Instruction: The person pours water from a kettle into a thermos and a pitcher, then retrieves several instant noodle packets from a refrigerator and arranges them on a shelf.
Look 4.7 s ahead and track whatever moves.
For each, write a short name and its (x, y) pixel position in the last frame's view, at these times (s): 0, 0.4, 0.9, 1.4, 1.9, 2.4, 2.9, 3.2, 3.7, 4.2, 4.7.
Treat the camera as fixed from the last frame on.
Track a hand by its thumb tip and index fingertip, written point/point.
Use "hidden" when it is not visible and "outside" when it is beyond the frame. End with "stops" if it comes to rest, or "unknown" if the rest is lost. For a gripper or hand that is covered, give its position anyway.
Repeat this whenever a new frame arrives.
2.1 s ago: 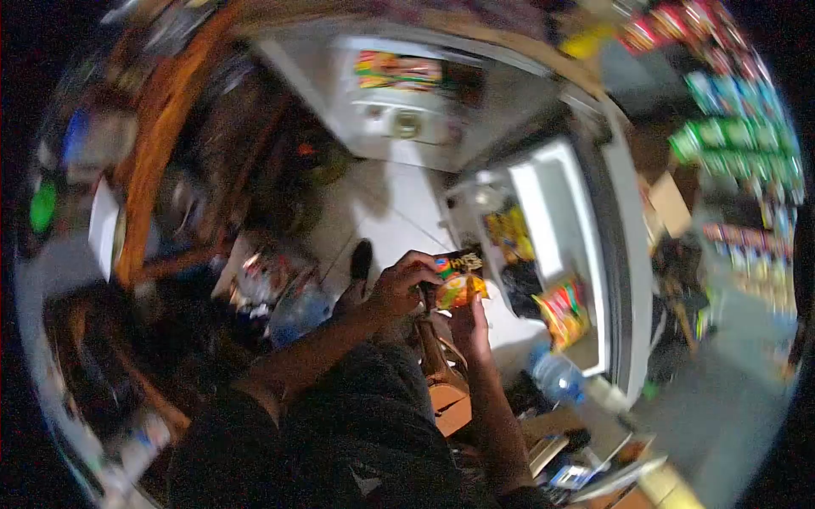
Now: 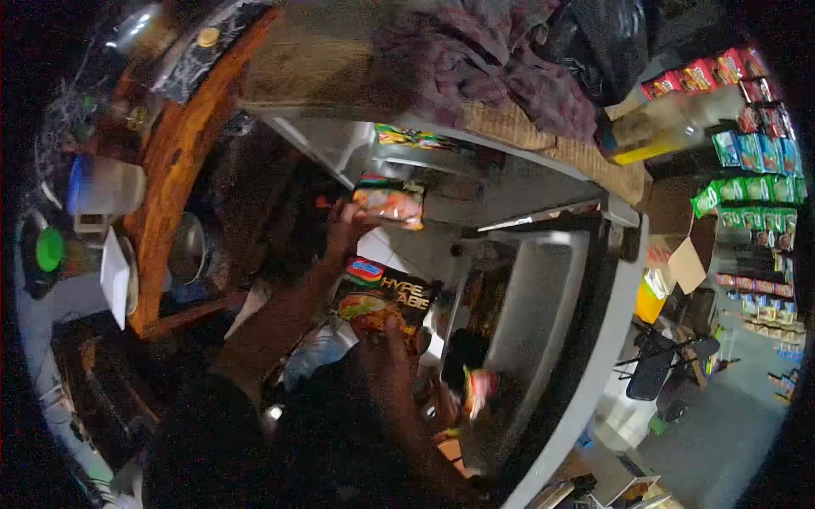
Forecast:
black and yellow Hype Abis noodle packet: (386, 299) (453, 451) (614, 501) outside outside (668, 471) (734, 448) (753, 405) hidden hidden hidden
black and orange Hype Abis noodle packet: (388, 205) (274, 313) (435, 463) outside (499, 464) (697, 416) (751, 399) (760, 364) hidden hidden hidden
left hand: (365, 215)/(364, 207) (231, 318)/(243, 272) (348, 451)/(360, 421) outside/(302, 470) outside/(461, 464) (682, 423)/(716, 385) (748, 430)/(757, 422) (768, 387)/(780, 354) unknown
right hand: (385, 322)/(395, 308) (462, 494)/(474, 437) (627, 508)/(632, 475) outside/(627, 496) outside/(637, 496) (676, 492)/(688, 467) (736, 447)/(742, 425) (756, 405)/(759, 389) unknown

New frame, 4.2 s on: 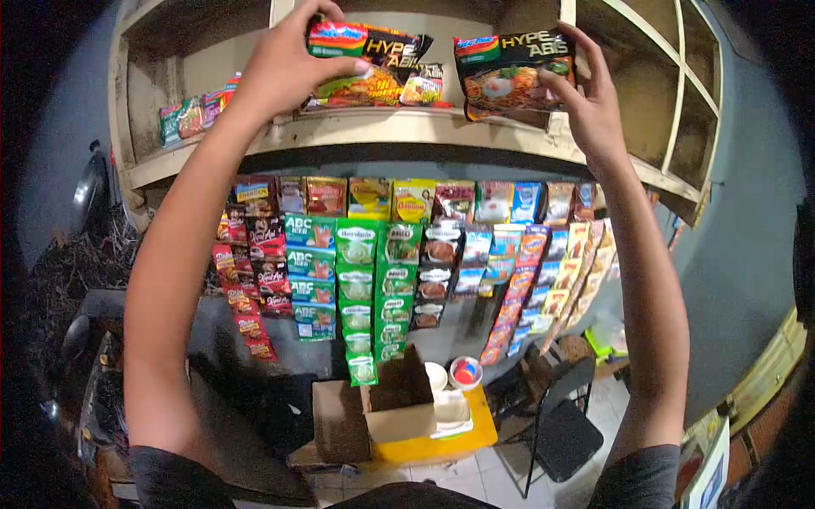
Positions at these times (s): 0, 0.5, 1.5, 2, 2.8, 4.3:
black and yellow Hype Abis noodle packet: (360, 66) (342, 81) (352, 86) (358, 87) (349, 65) (349, 65)
black and orange Hype Abis noodle packet: (513, 76) (485, 61) (463, 85) (466, 83) hidden hidden
left hand: (359, 63)/(340, 22) (348, 69)/(344, 38) (350, 79)/(354, 64) (351, 78)/(354, 62) (285, 326)/(286, 306) outside
right hand: (544, 74)/(560, 31) (502, 58)/(509, 27) (473, 91)/(456, 59) (475, 96)/(451, 61) (382, 291)/(382, 277) outside

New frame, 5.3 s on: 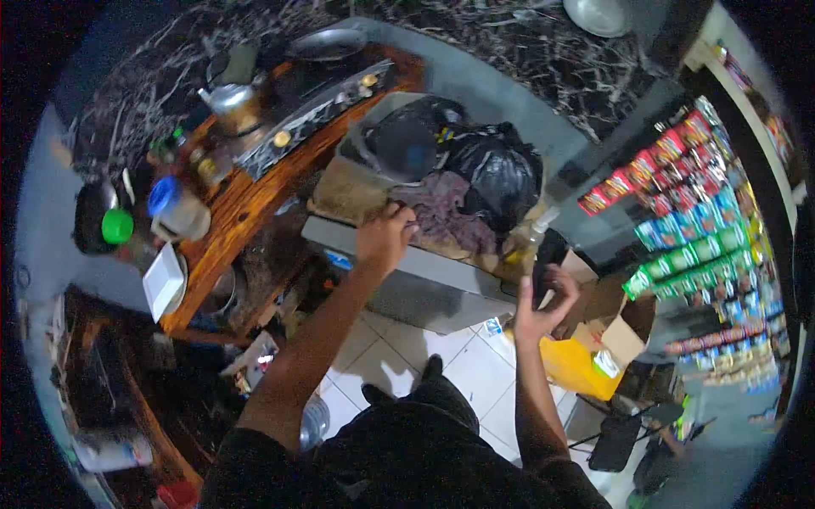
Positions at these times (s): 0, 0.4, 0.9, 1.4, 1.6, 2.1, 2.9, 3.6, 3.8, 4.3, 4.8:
gray refrigerator door: (414, 280) (414, 280) (414, 280) (414, 280) (414, 280) (414, 280) (424, 277) (414, 290) (407, 304) (443, 388) (494, 393)
purple plaid cloth: (443, 214) (452, 205) (460, 183) (464, 183) (476, 181) (497, 200) (491, 207) stops
left hand: (418, 229)/(407, 212) (463, 120)/(450, 122) (473, 124)/(470, 102) (404, 237)/(398, 224) (420, 201)/(416, 195) (449, 261)/(454, 242) (337, 240)/(331, 221) (326, 263)/(320, 243) (310, 302)/(314, 297) (287, 360)/(309, 364) (355, 408)/(370, 401)
right hand: (519, 279)/(555, 272) (474, 235)/(485, 212) (541, 188)/(562, 158) (498, 232)/(525, 217) (501, 232)/(528, 218) (506, 247)/(536, 230) (358, 269)/(369, 247) (332, 279)/(353, 248) (323, 316)/(344, 298) (413, 394)/(419, 391) (507, 427)/(502, 420)

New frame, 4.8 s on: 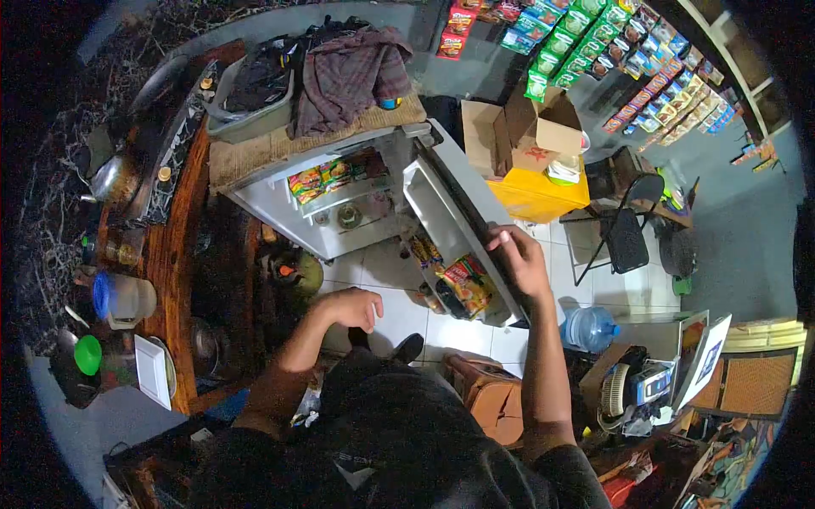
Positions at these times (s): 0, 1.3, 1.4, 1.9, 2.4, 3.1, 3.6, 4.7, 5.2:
gray refrigerator door: (474, 229) (476, 194) stops
yellow Kari Ayam noodle packet: (306, 185) (301, 185) (305, 184) (308, 183) (382, 223) (399, 221) (385, 235) (597, 331) (622, 331)
green Indomie noodle packet: (335, 172) (335, 172) (335, 172) (335, 172) (335, 172) (342, 167) (344, 216) (468, 233) (530, 256)
left hand: (368, 332)/(377, 317) (298, 188)/(294, 189) (296, 181)/(297, 182) (301, 181)/(298, 181) (349, 241)/(361, 246) (342, 168)/(340, 174) (321, 210)/(333, 212) (448, 244)/(468, 202) (526, 271)/(528, 239)
right hand: (502, 233)/(494, 235) (371, 271)/(374, 265) (371, 270)/(373, 264) (371, 279)/(373, 271) (401, 237)/(396, 241) (407, 242)/(406, 239) (397, 261)/(396, 255) (594, 347)/(588, 319) (617, 341)/(615, 324)

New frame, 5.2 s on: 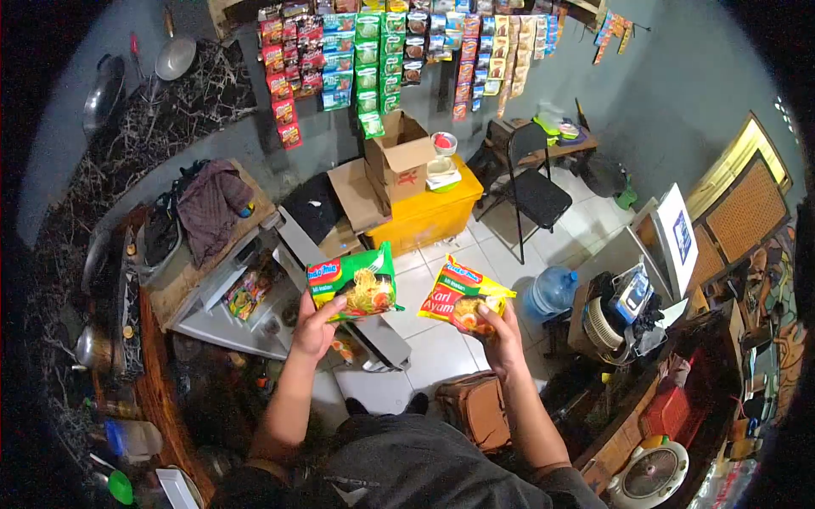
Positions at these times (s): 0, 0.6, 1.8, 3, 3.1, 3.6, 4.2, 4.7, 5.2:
yellow Kari Ayam noodle packet: (466, 296) (479, 276) (508, 133) (527, 20) (528, 7) outside outside outside outside
green Indomie noodle packet: (353, 284) (360, 274) (410, 133) (448, 15) (453, 0) outside outside outside outside
left hand: (340, 299)/(337, 273) (354, 284)/(345, 260) (415, 112)/(408, 97) (472, 2)/outside outside outside outside outside outside
right hand: (483, 307)/(483, 291) (499, 283)/(496, 269) (521, 135)/(521, 134) (536, 20)/(539, 16) (539, 8)/(542, 3) outside outside outside outside

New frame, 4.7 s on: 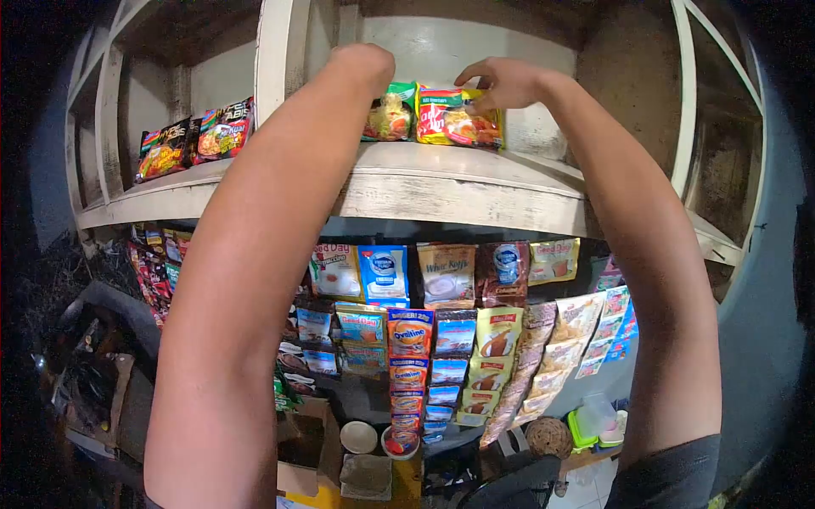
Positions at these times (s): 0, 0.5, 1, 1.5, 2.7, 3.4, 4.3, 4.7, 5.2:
left hand: (358, 85)/(367, 81) (359, 134)/(391, 73) (357, 121)/(387, 78) (379, 130)/(401, 74) unknown
right hand: (472, 114)/(462, 83) (469, 144)/(451, 92) (475, 144)/(453, 88) (466, 136)/(457, 71) outside (126, 508)/(112, 498) unknown

